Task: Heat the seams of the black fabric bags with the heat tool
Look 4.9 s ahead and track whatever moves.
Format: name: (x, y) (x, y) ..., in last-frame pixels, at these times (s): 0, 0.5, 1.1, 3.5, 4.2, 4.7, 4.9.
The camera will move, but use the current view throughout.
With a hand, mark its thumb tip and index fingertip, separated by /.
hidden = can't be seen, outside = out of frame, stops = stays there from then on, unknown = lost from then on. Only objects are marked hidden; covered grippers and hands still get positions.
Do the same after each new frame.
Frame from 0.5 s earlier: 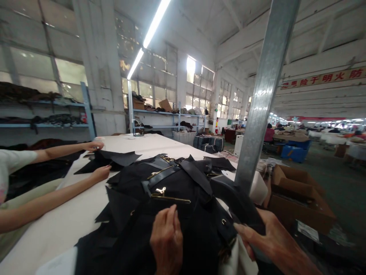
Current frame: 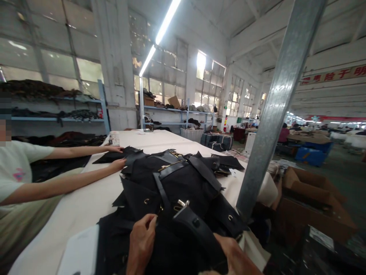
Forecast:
black handheld heat tool with hose: (221, 220) (190, 244) outside hidden hidden outside outside
black fabric bag panel with zipper: (166, 252) (174, 272) outside (198, 238) (199, 242) outside outside
left hand: (158, 216)/(161, 218) (170, 235)/(171, 224) (187, 268)/(186, 253) (180, 206)/(180, 191) (191, 189)/(191, 196) (178, 238)/(174, 250) (177, 251)/(173, 269)

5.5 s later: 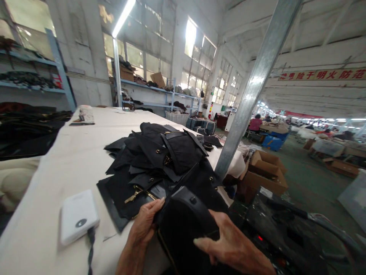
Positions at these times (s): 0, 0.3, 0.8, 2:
black handheld heat tool with hose: (196, 211) (186, 223) (217, 185) (209, 178)
black fabric bag panel with zipper: (183, 229) (197, 211) (187, 217) (190, 231)
left hand: (169, 199)/(168, 206) (170, 201)/(169, 208) (167, 205)/(168, 204) (200, 272)/(197, 274)
right hand: (195, 243)/(195, 229) (191, 259)/(193, 230) (215, 199)/(217, 200) (207, 189)/(212, 193)

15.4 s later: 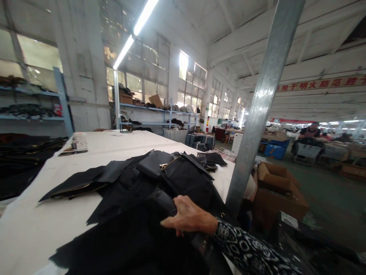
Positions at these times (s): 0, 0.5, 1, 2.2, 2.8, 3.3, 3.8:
black handheld heat tool with hose: (166, 205) (217, 203) (247, 235) (224, 235) (222, 254) (256, 231) hidden
black fabric bag panel with zipper: hidden (127, 248) (131, 255) (189, 265) outside (181, 250) (173, 251)
right hand: (166, 223)/(172, 219) (218, 224)/(225, 229) (253, 268)/(254, 266) outside/(231, 272) outside (258, 268)/(264, 274) unknown

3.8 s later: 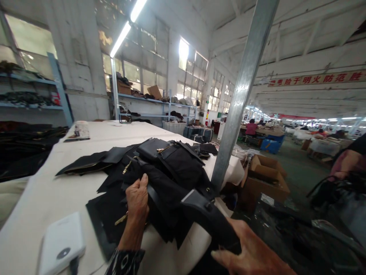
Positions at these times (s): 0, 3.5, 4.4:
black handheld heat tool with hose: hidden (228, 189) (232, 181)
black fabric bag panel with zipper: (163, 200) (181, 185) (181, 167)
left hand: (150, 174)/(148, 184) (177, 160)/(176, 166) (161, 142)/(160, 135)

